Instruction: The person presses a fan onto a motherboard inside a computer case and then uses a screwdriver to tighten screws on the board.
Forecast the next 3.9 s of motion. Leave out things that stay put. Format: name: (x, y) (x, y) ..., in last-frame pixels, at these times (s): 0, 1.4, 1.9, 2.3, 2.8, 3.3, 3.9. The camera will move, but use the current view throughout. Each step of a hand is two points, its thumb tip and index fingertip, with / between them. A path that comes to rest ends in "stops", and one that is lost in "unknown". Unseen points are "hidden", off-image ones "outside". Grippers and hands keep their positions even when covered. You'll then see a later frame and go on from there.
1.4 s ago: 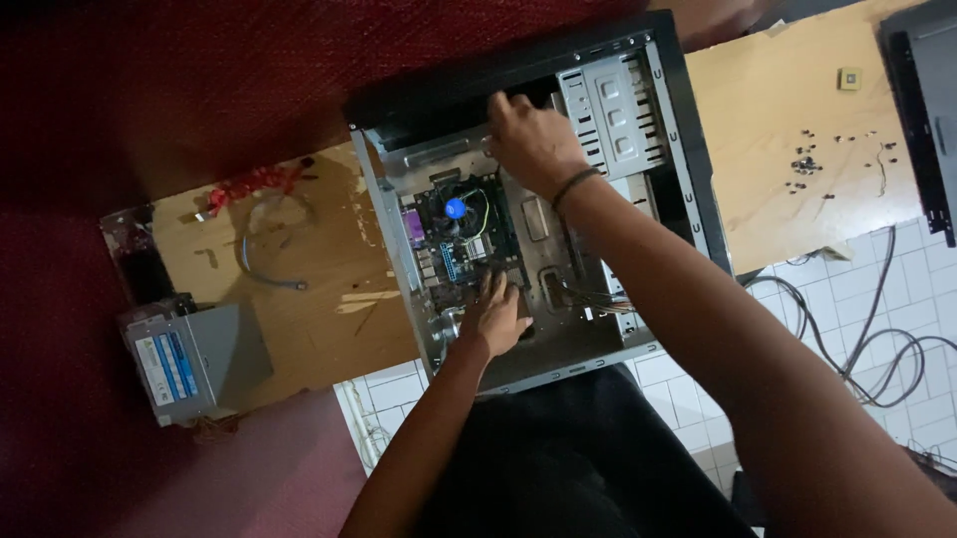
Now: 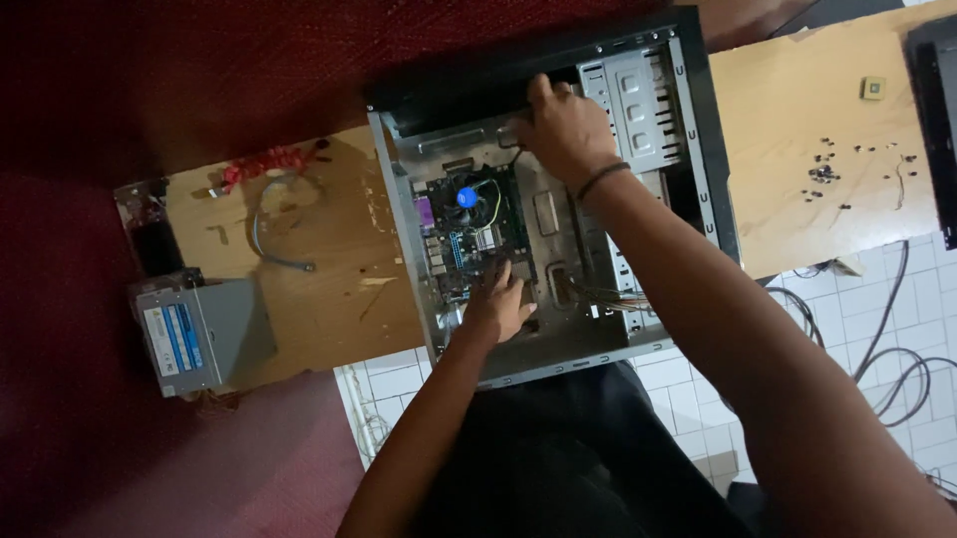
screwdriver with black and red handle: (526, 140) (691, 195) (690, 192) (695, 195) (695, 189) (700, 197) (684, 211)
left hand: (535, 303)/(520, 278) (507, 170)/(494, 169) (531, 192)/(499, 172) (520, 207)/(510, 167) (524, 266)/(523, 209) (498, 267)/(517, 224) (484, 260)/(514, 225)
right hand: (520, 123)/(534, 98) (749, 194)/(742, 197) (753, 197)/(746, 200) (757, 199)/(748, 200) (747, 196)/(744, 196) (704, 218)/(743, 216) (707, 248)/(734, 224)

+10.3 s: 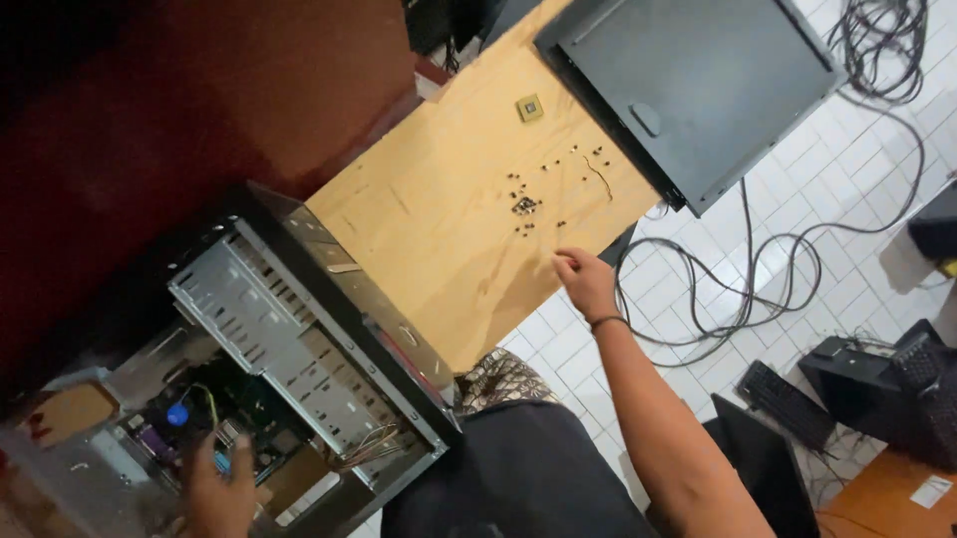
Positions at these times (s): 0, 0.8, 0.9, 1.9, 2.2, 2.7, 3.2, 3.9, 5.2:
screwdriver with black and red handle: hidden hidden hidden outside outside outside outside outside (231, 480)
left hand: (249, 439)/(223, 434) (270, 407)/(274, 393) (345, 384)/(351, 372) outside outside outside outside outside (289, 443)/(260, 406)
right hand: (558, 261)/(557, 256) (530, 252)/(531, 252) (511, 279)/(511, 278) outside outside outside outside outside (237, 486)/(223, 464)

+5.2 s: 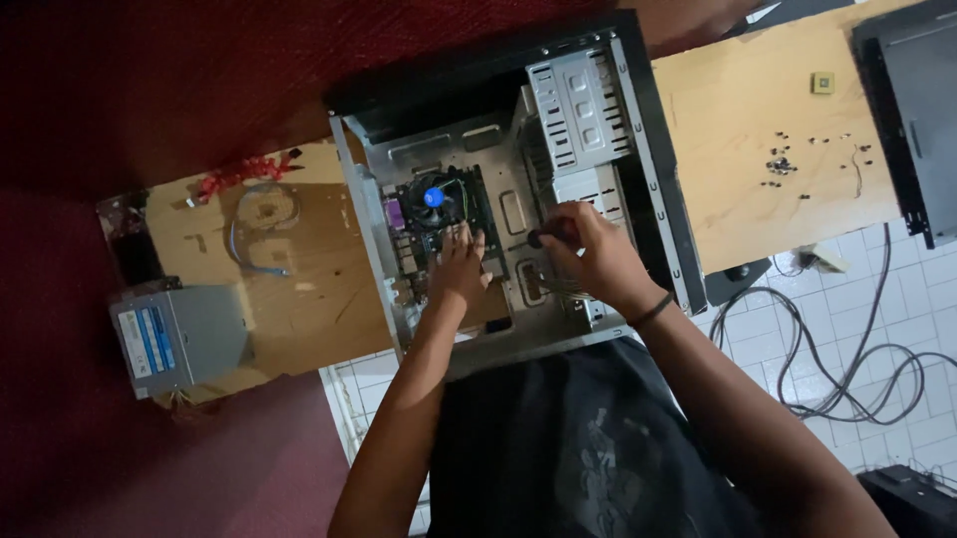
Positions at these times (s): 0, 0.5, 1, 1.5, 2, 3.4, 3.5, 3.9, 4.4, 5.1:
screwdriver with black and red handle: (547, 233) (534, 236) (529, 235) (528, 236) (526, 238) (497, 236) (502, 237) (495, 229) (498, 232) (513, 225)
left hand: (488, 272)/(479, 229) (489, 281)/(479, 239) (493, 279)/(479, 240) (490, 278)/(479, 241) (493, 278)/(479, 242) (497, 279)/(481, 250) stops
right hand: (545, 242)/(554, 214) (535, 244)/(540, 218) (529, 247)/(533, 218) (529, 247)/(530, 222) (518, 251)/(525, 221) (498, 252)/(491, 208) (501, 245)/(491, 198) (489, 236)/(483, 202) (485, 238)/(488, 203) (509, 241)/(513, 214)

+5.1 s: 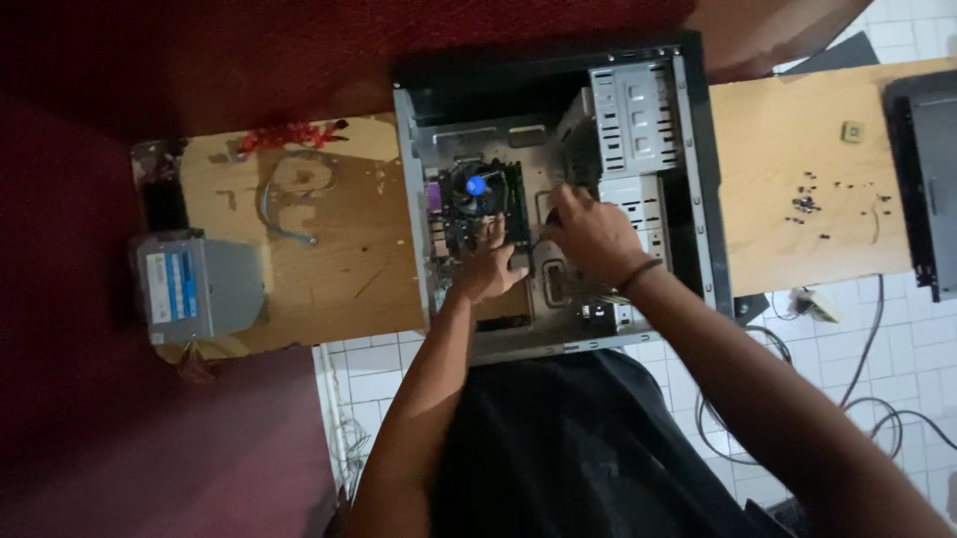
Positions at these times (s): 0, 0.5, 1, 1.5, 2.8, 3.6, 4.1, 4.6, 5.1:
screwdriver with black and red handle: (552, 223) (540, 234) (554, 228) (560, 237) (563, 227) (559, 232) (560, 238) (548, 243) (543, 243)
left hand: (528, 268)/(512, 246) (525, 272)/(508, 249) (460, 166)/(420, 148) (411, 198)/(408, 215) (424, 195)/(411, 196) (417, 198)/(410, 195) stops
right hand: (547, 237)/(554, 212) (536, 245)/(543, 225) (547, 246)/(550, 220) (553, 251)/(560, 228) (558, 239)/(565, 214) (554, 242)/(556, 214) (551, 250)/(554, 214) (541, 258)/(547, 224) (549, 258)/(541, 227)

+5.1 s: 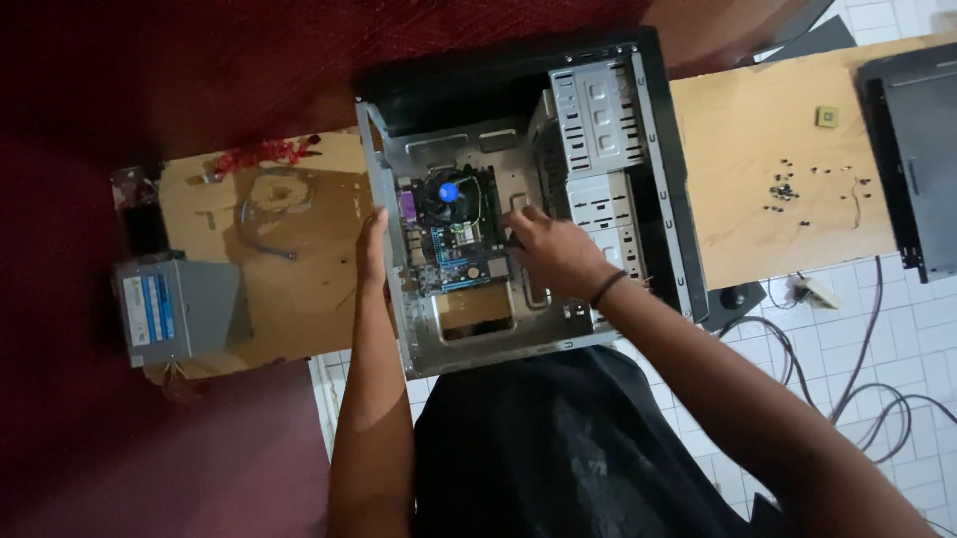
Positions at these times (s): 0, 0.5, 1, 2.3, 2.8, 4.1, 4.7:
screwdriver with black and red handle: (514, 239) (517, 240) (517, 232) (636, 288) (629, 285) (572, 257) (539, 247)
left hand: (386, 204)/(380, 198) (388, 206)/(385, 200) (389, 204)/(384, 203) (506, 239)/(503, 238) (507, 254)/(503, 241) (500, 246)/(495, 248) (501, 239)/(497, 239)
right hand: (521, 255)/(512, 224) (522, 251)/(515, 225) (514, 247)/(524, 214) (680, 264)/(675, 270) (682, 268)/(676, 270) (564, 268)/(581, 245) (543, 260)/(549, 240)

